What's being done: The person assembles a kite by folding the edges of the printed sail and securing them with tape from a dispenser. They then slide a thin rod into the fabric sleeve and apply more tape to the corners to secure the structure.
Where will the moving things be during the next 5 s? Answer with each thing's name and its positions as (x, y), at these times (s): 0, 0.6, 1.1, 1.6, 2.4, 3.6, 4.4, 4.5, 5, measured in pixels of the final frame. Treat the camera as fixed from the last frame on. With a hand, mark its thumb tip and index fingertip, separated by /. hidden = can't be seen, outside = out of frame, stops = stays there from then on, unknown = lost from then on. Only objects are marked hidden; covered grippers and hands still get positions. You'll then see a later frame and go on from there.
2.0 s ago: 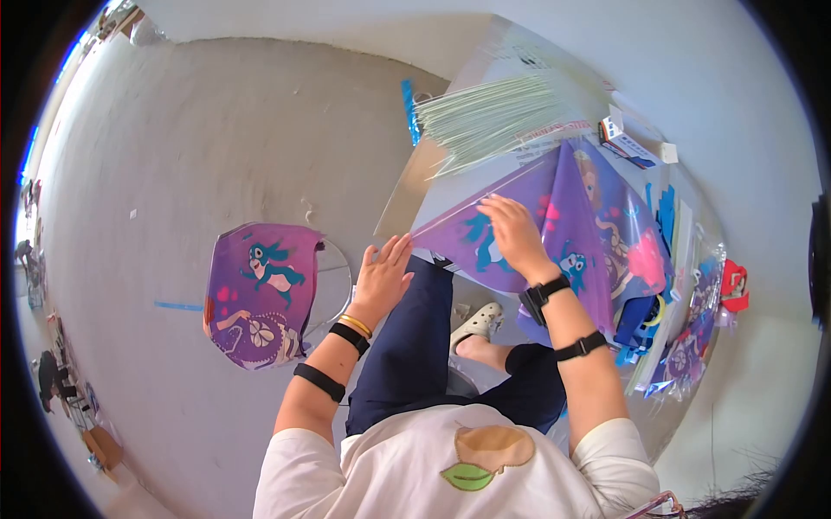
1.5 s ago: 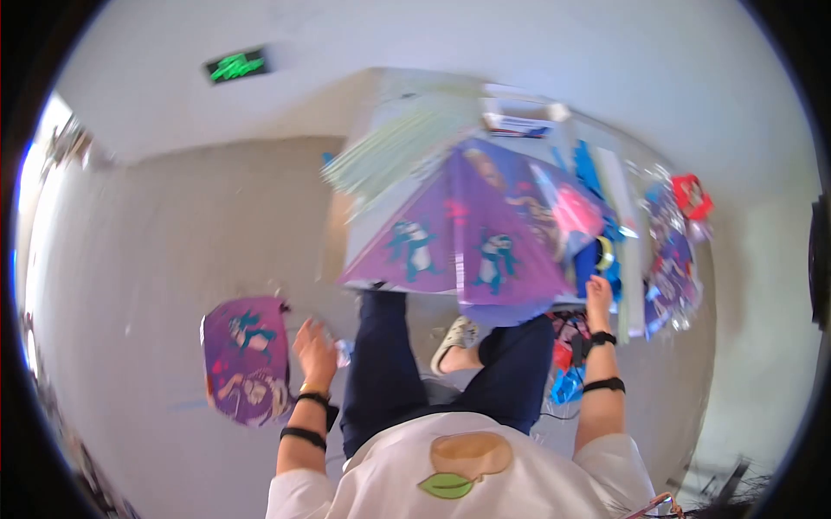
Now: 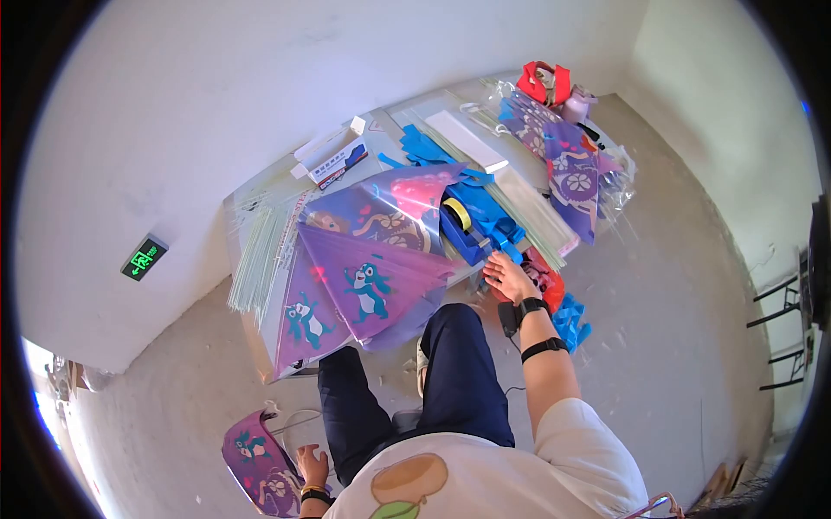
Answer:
piece of clear tape: hidden hidden (492, 238) (498, 254) hidden (280, 322) hidden hidden hidden
left hand: (323, 453)/(316, 446) (326, 453)/(319, 446) (325, 455)/(318, 448) (328, 452)/(320, 446) (311, 425)/(304, 417) (284, 343)/(268, 326) (285, 337)/(274, 319) (286, 336)/(274, 318) (278, 318)/(270, 299)
right hand: (495, 252)/(489, 256) (493, 239)/(496, 224) (487, 238)/(497, 228) (498, 252)/(508, 248) (498, 270)/(509, 266) (284, 315)/(282, 323) (291, 307)/(290, 310) (295, 293)/(295, 295) (287, 280)/(287, 283)

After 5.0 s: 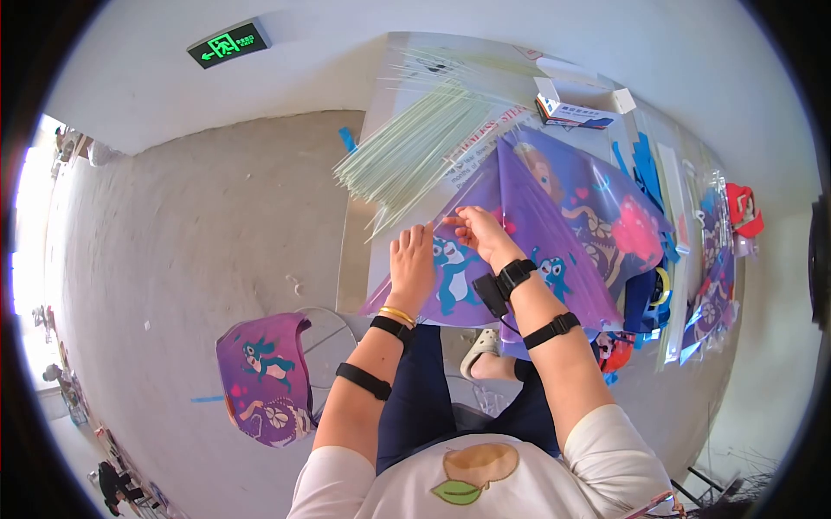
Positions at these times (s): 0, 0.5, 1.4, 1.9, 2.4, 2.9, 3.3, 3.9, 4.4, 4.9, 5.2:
purple printed kite sail: (539, 226) (538, 226) (540, 235) (540, 235) (540, 235) (540, 235) (549, 249) (573, 273) (581, 278) (548, 240) (542, 241)
left hand: (425, 254)/(430, 224) (433, 246)/(440, 216) (379, 273)/(369, 261) (379, 305)/(361, 299) (363, 304)/(356, 299) (370, 300)/(368, 299) (391, 318)/(378, 319) (540, 398)/(532, 393) (499, 372)/(485, 364) (379, 343)/(371, 347) (374, 335)/(369, 339)
right hand: (462, 210)/(457, 210) (458, 208)/(456, 209) (522, 348)/(518, 340) (535, 401)/(531, 395) (552, 428)/(549, 423) (548, 433)/(544, 428) (532, 431)/(529, 427) (546, 450)/(541, 445) (594, 409)/(595, 402) (587, 309)/(615, 284) (577, 306)/(605, 280)

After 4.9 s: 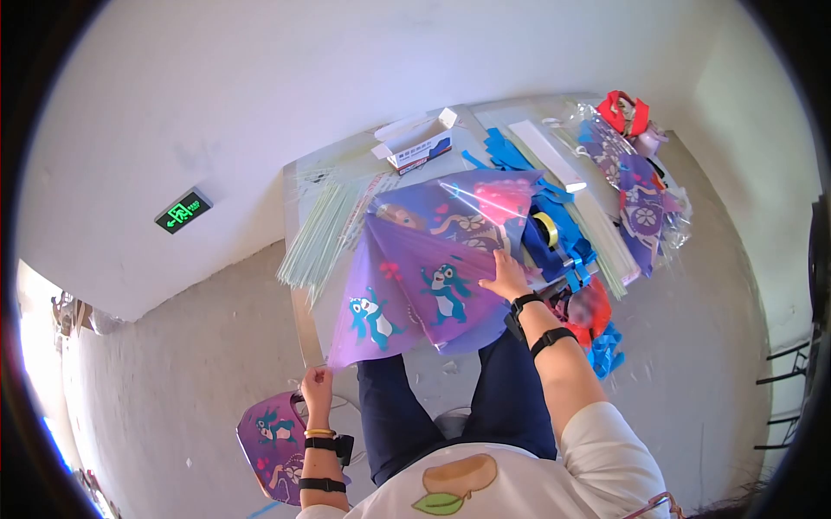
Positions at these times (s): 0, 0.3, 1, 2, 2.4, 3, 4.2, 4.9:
purple printed kite sail: (435, 253) (436, 257) (432, 263) (449, 263) (446, 266) (411, 291) stops
left hand: (327, 369)/(325, 375) (328, 369)/(327, 374) (320, 366)/(317, 368) (448, 346)/(452, 333) (391, 323)/(383, 324) (342, 330)/(326, 320) (393, 340)/(375, 313) (360, 365)/(359, 366)
right hand: (480, 282)/(496, 251) (474, 285)/(487, 252) (465, 292)/(476, 266) (437, 290)/(441, 291) (436, 308)/(446, 293) (398, 340)/(400, 321) (368, 229)/(363, 228) (503, 317)/(500, 313)

